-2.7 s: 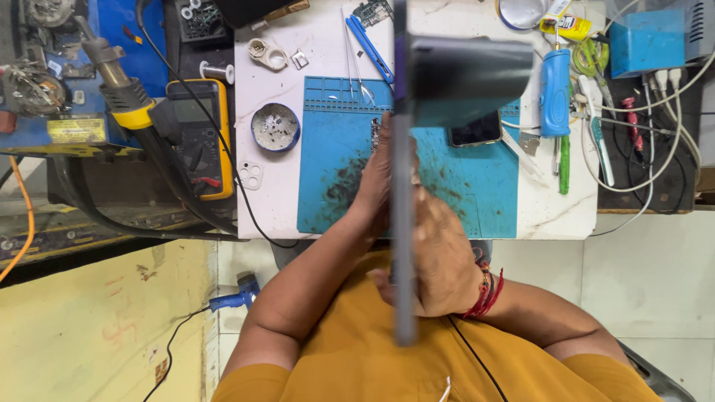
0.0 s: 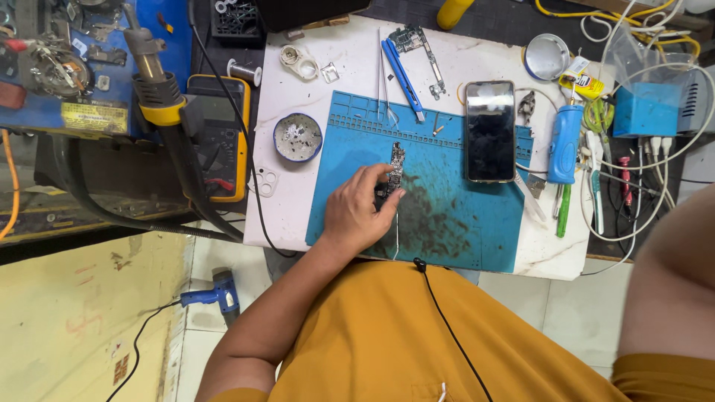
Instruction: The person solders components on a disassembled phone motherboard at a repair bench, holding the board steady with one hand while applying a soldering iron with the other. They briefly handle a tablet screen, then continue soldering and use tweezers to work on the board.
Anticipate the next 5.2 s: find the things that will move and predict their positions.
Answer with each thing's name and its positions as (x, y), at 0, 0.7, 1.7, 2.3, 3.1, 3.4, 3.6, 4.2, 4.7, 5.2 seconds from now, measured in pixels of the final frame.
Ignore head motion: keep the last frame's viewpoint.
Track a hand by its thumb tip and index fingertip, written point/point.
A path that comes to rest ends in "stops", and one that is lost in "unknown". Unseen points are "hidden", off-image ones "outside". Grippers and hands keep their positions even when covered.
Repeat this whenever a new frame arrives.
small phone motherboard: (394, 170) (401, 167) hidden (415, 170) (410, 168) stops
dark grey corded soldering iron: hidden outside outside (652, 89) (462, 207) (457, 214) stops
left hand: (400, 192)/(389, 170) (398, 195)/(395, 172) (388, 193)/(391, 175) (413, 263)/(415, 258) (394, 185)/(393, 165) stops
right hand: outside (385, 103)/(417, 33) outside (697, 123)/(669, 102) (447, 188)/(450, 184) (439, 194)/(441, 194) stops

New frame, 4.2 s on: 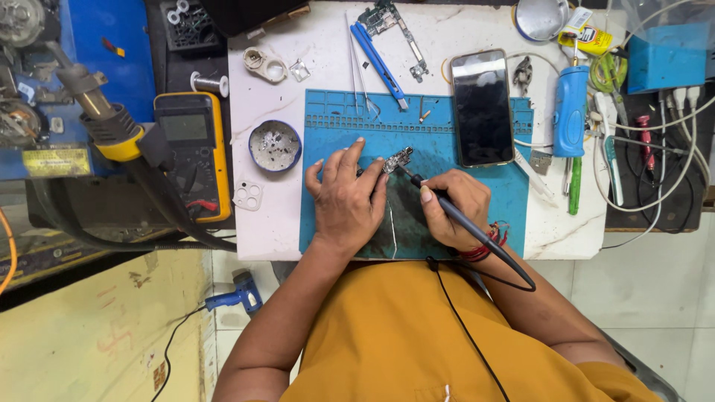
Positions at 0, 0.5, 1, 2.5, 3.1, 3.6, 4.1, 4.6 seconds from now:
dark grey corded soldering iron: (448, 205) (448, 205) (447, 203) (451, 203) (452, 197) (487, 225) (450, 194) (448, 195)
left hand: (385, 179)/(380, 163) (385, 179)/(380, 163) (385, 180)/(380, 162) (386, 183)/(383, 163) (304, 361)/(382, 116) (389, 307)/(417, 128) (386, 181)/(376, 155) (382, 174)/(377, 158)

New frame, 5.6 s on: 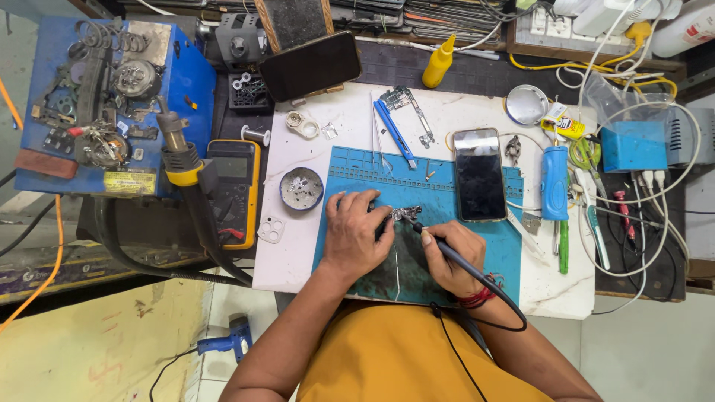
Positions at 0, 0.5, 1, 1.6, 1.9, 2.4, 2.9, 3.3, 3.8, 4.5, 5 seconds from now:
dark grey corded soldering iron: (449, 251) (449, 251) (450, 250) (447, 251) (445, 250) (444, 252) (444, 252) (435, 233) (459, 234) (450, 246) (448, 248)
right hand: (426, 232)/(428, 231) (426, 231)/(429, 232) (427, 230)/(430, 232) (426, 232)/(429, 234) (424, 233)/(427, 233) (423, 233)/(426, 233) (423, 234)/(427, 234) (421, 225)/(422, 208) (440, 224)/(449, 205) (430, 229)/(433, 232) (429, 230)/(432, 232)

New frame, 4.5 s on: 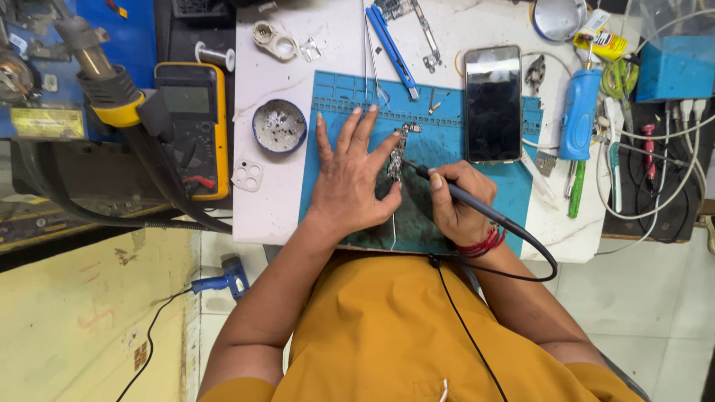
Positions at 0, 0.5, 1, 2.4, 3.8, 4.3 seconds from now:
left hand: (398, 186)/(395, 136) (398, 187)/(396, 136) (397, 187)/(396, 136) (397, 187)/(397, 134) (388, 169)/(384, 155) (388, 169)/(384, 154)

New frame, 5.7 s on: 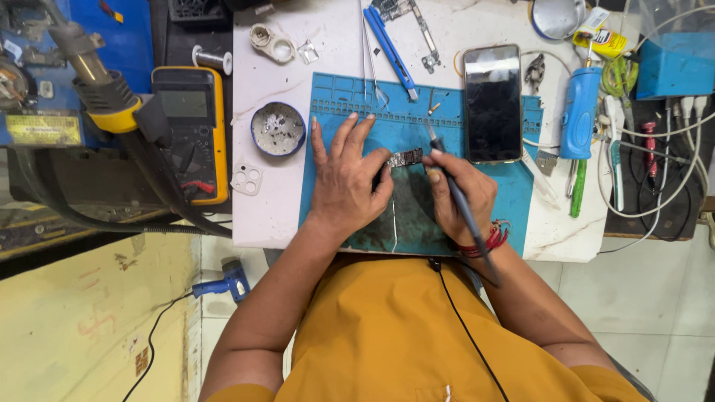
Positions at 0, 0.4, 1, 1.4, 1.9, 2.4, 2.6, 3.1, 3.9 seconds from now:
dark grey corded soldering iron: (455, 188) (440, 191) (460, 196) (459, 197) stops
left hand: (388, 171)/(386, 157) (386, 172)/(388, 147) (401, 200)/(390, 135) (399, 199)/(386, 136) (399, 197)/(388, 132) (398, 197)/(390, 132) (396, 197)/(391, 128) stops
right hand: (430, 169)/(434, 151) (421, 175)/(434, 154) (441, 180)/(442, 182) (440, 181)/(441, 184) stops

